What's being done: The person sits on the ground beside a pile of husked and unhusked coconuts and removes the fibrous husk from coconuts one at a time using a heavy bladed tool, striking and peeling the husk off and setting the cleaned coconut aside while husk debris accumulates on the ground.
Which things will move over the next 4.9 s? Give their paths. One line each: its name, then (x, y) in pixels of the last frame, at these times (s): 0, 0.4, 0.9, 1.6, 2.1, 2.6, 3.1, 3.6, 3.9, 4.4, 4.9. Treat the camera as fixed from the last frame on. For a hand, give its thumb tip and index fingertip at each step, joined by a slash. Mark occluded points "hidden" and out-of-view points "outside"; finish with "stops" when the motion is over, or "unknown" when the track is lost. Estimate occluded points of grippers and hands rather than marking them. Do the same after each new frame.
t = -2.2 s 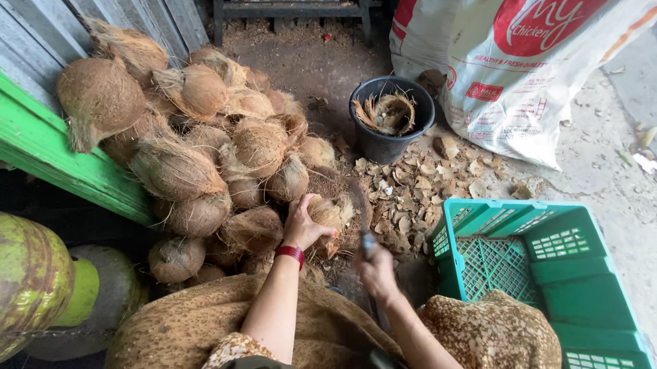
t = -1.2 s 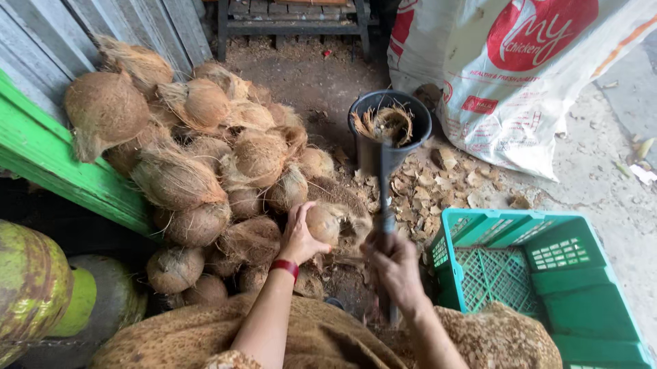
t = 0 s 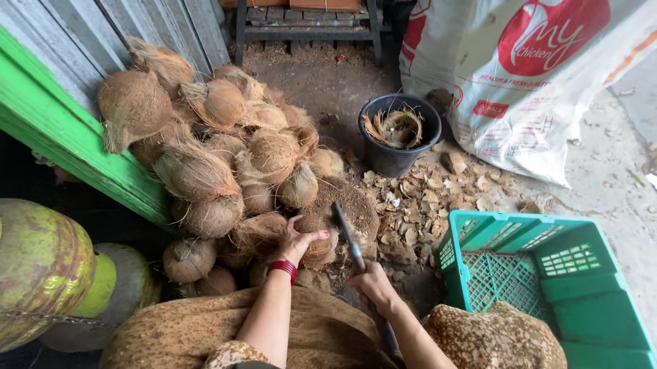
small brown coconut: (316, 238) (326, 220) (326, 220) (318, 228) (331, 218) (336, 219) (332, 219) (321, 222) (314, 226) (325, 220) (325, 223)
machete with dark handle: (351, 244) (371, 238) (361, 231) (351, 246) (362, 229) (368, 231) (386, 197) (378, 201) (348, 245) (408, 232) (384, 201)
left hand: (334, 232)/(304, 207) (338, 238)/(314, 197) (342, 226)/(305, 198) (336, 236)/(306, 204) (338, 238)/(326, 192) (340, 241)/(328, 196) (338, 237)/(319, 195) (334, 239)/(312, 199) (329, 234)/(305, 202) (341, 239)/(312, 198) (331, 246)/(316, 199)
right hand: (350, 280)/(353, 275) (361, 254)/(358, 253) (355, 269)/(356, 267) (347, 285)/(346, 282) (354, 269)/(355, 266) (352, 258)/(353, 259) (359, 250)/(362, 252) (362, 255)/(367, 254) (348, 284)/(350, 279) (392, 264)/(393, 260) (357, 258)/(362, 258)

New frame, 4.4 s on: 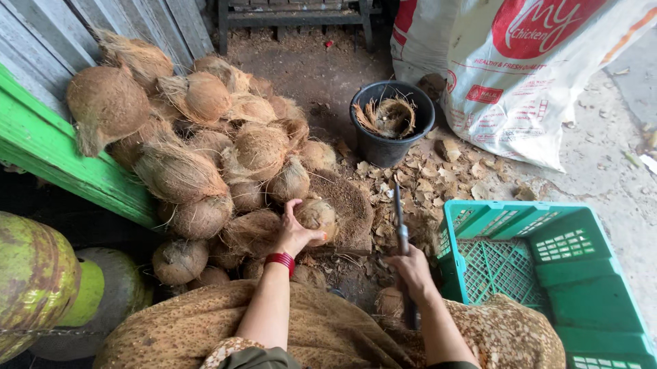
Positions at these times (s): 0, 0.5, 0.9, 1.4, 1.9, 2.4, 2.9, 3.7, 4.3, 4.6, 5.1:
machete with dark handle: (401, 228) (374, 200) (365, 208) (375, 201) (372, 216) (333, 234) (332, 232) (333, 230) stops
left hand: (332, 238)/(302, 197) (322, 246)/(306, 198) (322, 248)/(312, 199) (327, 250)/(311, 201) (327, 242)/(310, 198) (331, 242)/(315, 198) stops
right hand: (385, 261)/(386, 257) (348, 260)/(353, 259) (349, 268)/(352, 266) (344, 260)/(350, 263) (341, 261)/(343, 263) (335, 276)/(337, 269) (335, 272)/(335, 269) (336, 268)/(336, 264) stops

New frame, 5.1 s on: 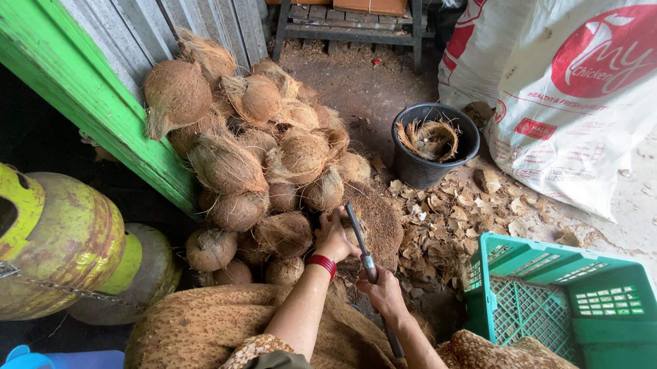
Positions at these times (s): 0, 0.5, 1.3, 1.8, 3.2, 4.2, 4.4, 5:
machete with dark handle: (362, 244) (362, 245) (376, 246) (380, 243) (379, 250) (375, 251) (374, 251) (382, 256)
left hand: (364, 256)/(343, 206) (365, 257)/(341, 204) (358, 256)/(338, 208) (358, 257)/(346, 210) (360, 258)/(350, 212) (359, 259)/(353, 210) (357, 260)/(349, 210) (360, 261)/(356, 212)
right hand: (359, 284)/(361, 280) (359, 281)/(362, 277) (361, 282)/(364, 281) (365, 268)/(367, 267) (365, 288)/(367, 287) (360, 288)/(365, 288) (362, 289)/(367, 288) (369, 291)/(374, 293)

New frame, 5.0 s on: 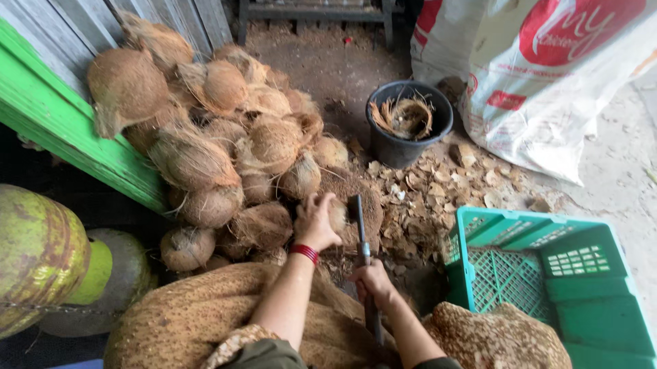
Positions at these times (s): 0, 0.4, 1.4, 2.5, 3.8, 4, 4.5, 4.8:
machete with dark handle: (362, 238) (363, 231) (356, 233) (378, 208) (369, 207) (354, 239) (351, 237) (362, 224)
left hand: (340, 245)/(333, 196) (330, 248)/(320, 199) (336, 236)/(324, 193) (344, 234)/(328, 190) (337, 240)/(325, 196) stops
right hand: (351, 273)/(357, 274) (350, 270)/(353, 268) (348, 271)/(349, 271) (355, 245)/(356, 249) (347, 257)/(354, 258) (346, 271)/(353, 266) (345, 271)/(349, 269) (343, 259)/(350, 260)

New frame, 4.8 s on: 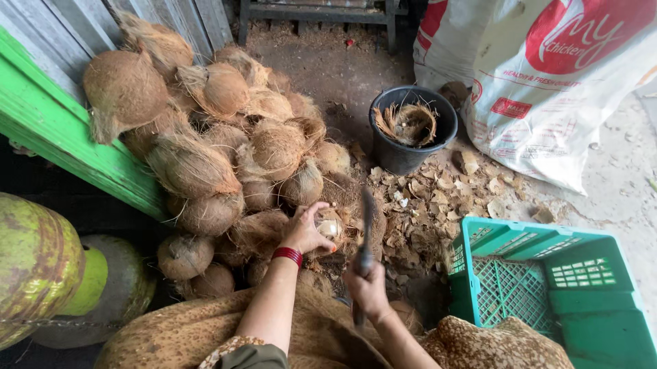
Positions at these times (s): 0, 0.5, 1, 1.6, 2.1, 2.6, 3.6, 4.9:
machete with dark handle: (366, 238) (348, 247) (345, 244) (350, 247) (367, 238) (360, 237) (381, 239) (358, 255)
left hand: (333, 251)/(326, 207) (333, 251)/(324, 206) (330, 250)/(321, 205) (326, 252)/(322, 209) (347, 252)/(324, 202) (345, 249)/(331, 203) (342, 251)/(331, 204) (335, 256)/(322, 208)
right hand: (347, 274)/(354, 276) (347, 279)/(349, 280) (341, 280)/(347, 279) (337, 285)/(343, 284) (359, 283)/(362, 276) (353, 280)/(357, 278) (363, 268)/(365, 270) (357, 287)/(358, 292)

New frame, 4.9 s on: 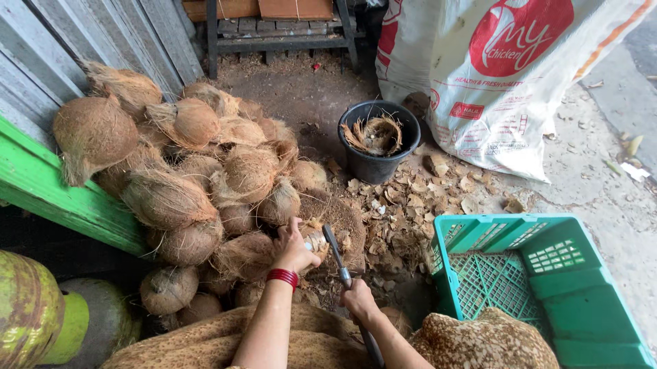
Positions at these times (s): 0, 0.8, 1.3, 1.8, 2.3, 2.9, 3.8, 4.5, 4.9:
machete with dark handle: (339, 261) (338, 258) (336, 241) (335, 254) (348, 254) (335, 261) (338, 252) (339, 257) (338, 261)
left hand: (316, 265)/(299, 220) (327, 267)/(303, 215) (323, 265)/(306, 217) (318, 267)/(305, 216) (319, 261)/(297, 217) (312, 256)/(283, 229) (319, 269)/(316, 228) (328, 254)/(284, 227) (327, 260)/(297, 224)
right hand: (341, 292)/(342, 297) (341, 293)/(342, 294) (338, 283)/(340, 279) (333, 293)/(338, 287) (335, 288)/(344, 287) (332, 301)/(336, 297) (338, 295)/(343, 289) (341, 297)/(345, 294) (336, 298)/(340, 295)

